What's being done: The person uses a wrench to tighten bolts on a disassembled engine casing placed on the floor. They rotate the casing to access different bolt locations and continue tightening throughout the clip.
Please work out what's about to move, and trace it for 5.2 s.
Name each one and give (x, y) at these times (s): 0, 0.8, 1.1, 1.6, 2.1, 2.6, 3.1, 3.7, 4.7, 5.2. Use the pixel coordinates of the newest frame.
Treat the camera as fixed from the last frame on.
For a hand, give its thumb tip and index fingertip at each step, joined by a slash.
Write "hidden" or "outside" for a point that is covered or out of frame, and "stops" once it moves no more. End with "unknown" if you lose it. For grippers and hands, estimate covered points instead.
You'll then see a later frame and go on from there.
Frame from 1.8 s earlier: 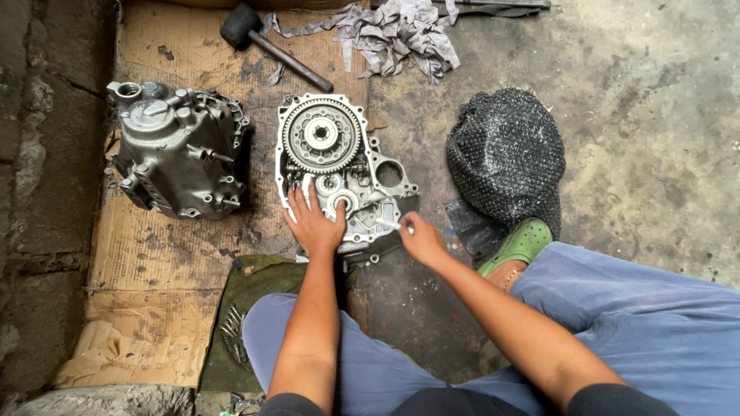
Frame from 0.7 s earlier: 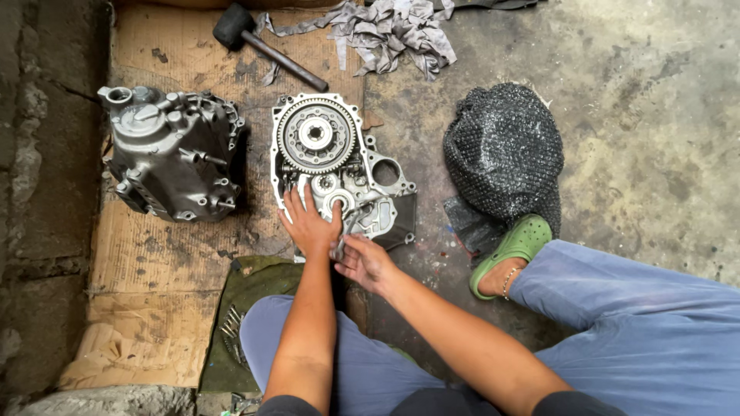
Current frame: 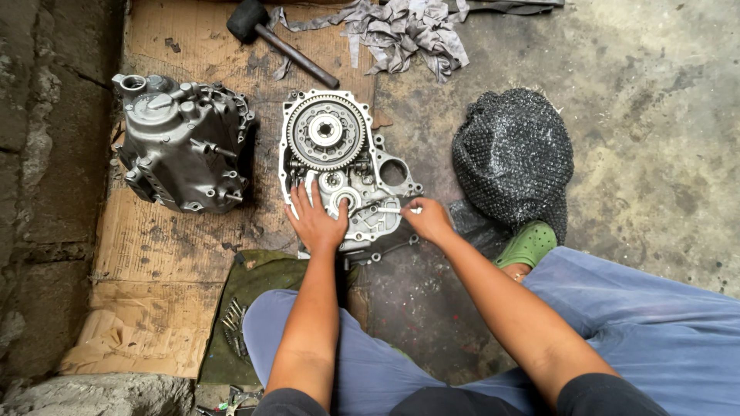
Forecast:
silver wrench: (395, 210) (349, 235) (394, 221) (394, 208) (357, 232) (394, 223) (399, 209) (396, 205) (395, 209) (364, 234)
right hand: (400, 210)/(407, 207) (350, 241)/(349, 242) (402, 226)/(403, 222) (401, 208)/(410, 204) (350, 239)/(347, 240) (400, 224)/(399, 226) (408, 206)/(411, 205) (403, 203)/(419, 186) (402, 208)/(417, 204) (360, 247)/(358, 248)

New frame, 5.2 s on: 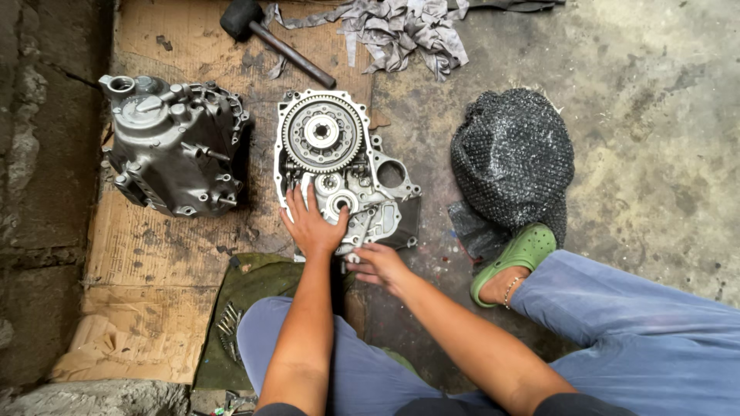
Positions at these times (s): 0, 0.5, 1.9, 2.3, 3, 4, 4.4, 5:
silver wrench: (361, 236) (381, 238) (382, 239) (395, 217) (383, 236) (399, 215) (396, 206) (395, 212)
right hand: (357, 249)/(356, 250) (389, 247)/(386, 247) (390, 247)/(388, 245) (410, 220)/(410, 218) (387, 242)/(387, 250) (410, 217)/(418, 215) (404, 207)/(420, 198) (404, 213)/(426, 220)

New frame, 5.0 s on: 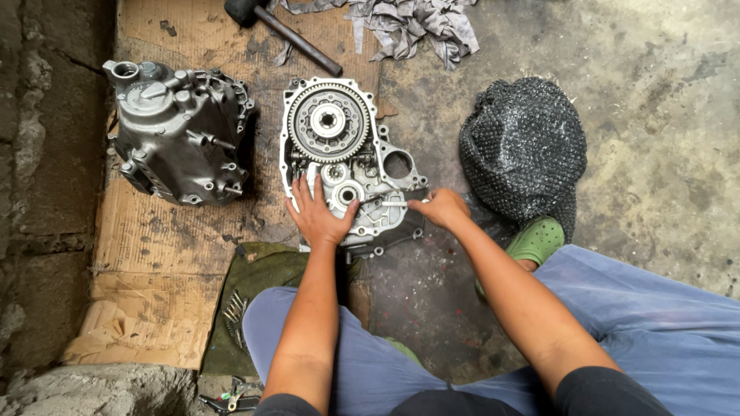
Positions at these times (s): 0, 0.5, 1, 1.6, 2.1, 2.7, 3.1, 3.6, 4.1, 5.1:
silver wrench: (401, 203) (393, 225) (361, 219) (385, 207) (366, 224) (375, 233) (372, 230) (374, 228) (360, 225) (363, 231)
left hand: (357, 201)/(317, 175) (360, 204)/(315, 177) (360, 201)/(313, 173) (322, 172)/(298, 165) (356, 233)/(344, 217) (378, 248)/(382, 251) (376, 245)/(383, 249) (379, 242)/(388, 244) (353, 242)/(357, 246) (364, 235)/(373, 238)
right hand: (410, 204)/(432, 211) (396, 228)/(404, 244) (351, 229)/(349, 232) (404, 225)/(405, 217) (387, 242)/(387, 237) (391, 167)/(389, 159) (399, 200)/(393, 186) stops

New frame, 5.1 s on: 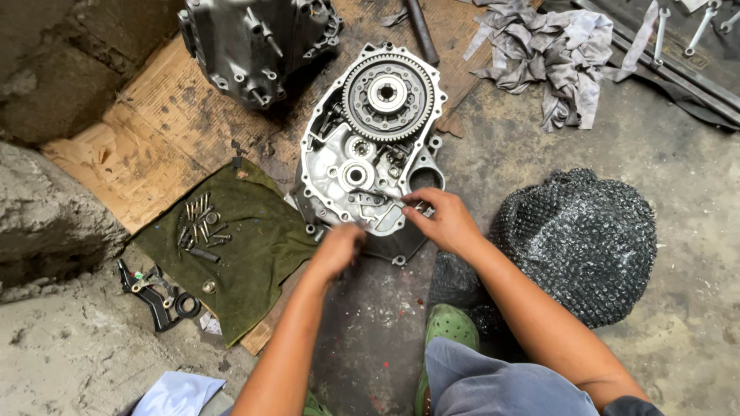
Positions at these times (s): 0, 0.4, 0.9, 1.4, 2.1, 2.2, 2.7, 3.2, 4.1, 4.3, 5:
silver wrench: (360, 223) (370, 235) (357, 222) (360, 218) (364, 217) (366, 218) (361, 208) (365, 212) (356, 196) (359, 220) (377, 227)
left hand: (358, 227)/(364, 236) (358, 250)/(368, 248) (356, 229)/(355, 217) (359, 230)/(358, 220) (354, 222)/(358, 237) (356, 223)/(358, 242) (345, 210)/(342, 207) (351, 232)/(354, 214) (342, 195)/(335, 183) (347, 227)/(341, 223) (375, 245)/(381, 262)

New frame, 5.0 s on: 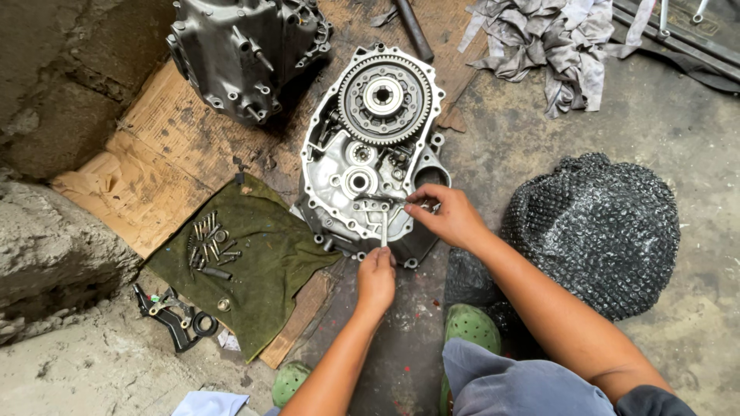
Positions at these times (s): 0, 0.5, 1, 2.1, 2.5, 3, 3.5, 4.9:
silver wrench: (385, 230) (382, 232) (358, 217) (375, 228) (364, 197) (366, 228) (376, 227) (369, 235)
left hand: (385, 249)/(393, 265) (383, 245)/(384, 264) (341, 221)/(343, 236) (368, 244)/(377, 260) (341, 196)/(344, 201) (351, 237)/(358, 244) (372, 240)/(380, 260) (356, 246)/(365, 255)

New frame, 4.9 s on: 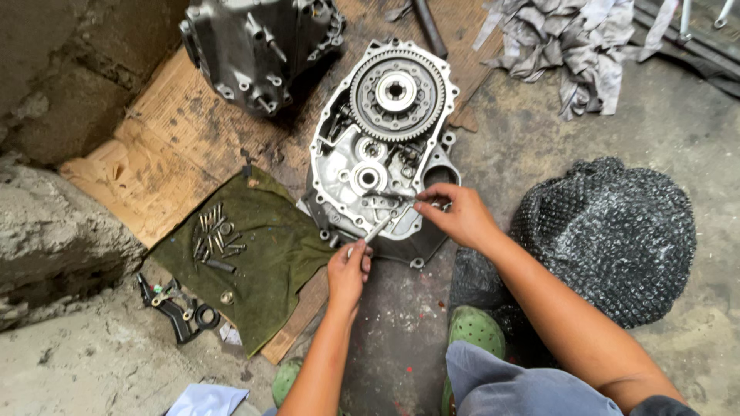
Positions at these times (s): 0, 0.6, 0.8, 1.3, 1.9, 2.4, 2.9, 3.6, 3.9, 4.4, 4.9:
silver wrench: (375, 232) (374, 225) (374, 224) (364, 218) (338, 219) (356, 222) (344, 170) (352, 220) (362, 227) (320, 197) (353, 228)
left hand: (361, 243)/(370, 253) (360, 242)/(371, 249) (363, 238)/(374, 248) (349, 224)/(347, 241) (322, 225)/(329, 237) (348, 240)/(358, 265) (333, 154)/(333, 160) (337, 240)/(343, 250) (361, 246)/(369, 258) (304, 210)/(304, 216) (342, 240)/(344, 249)

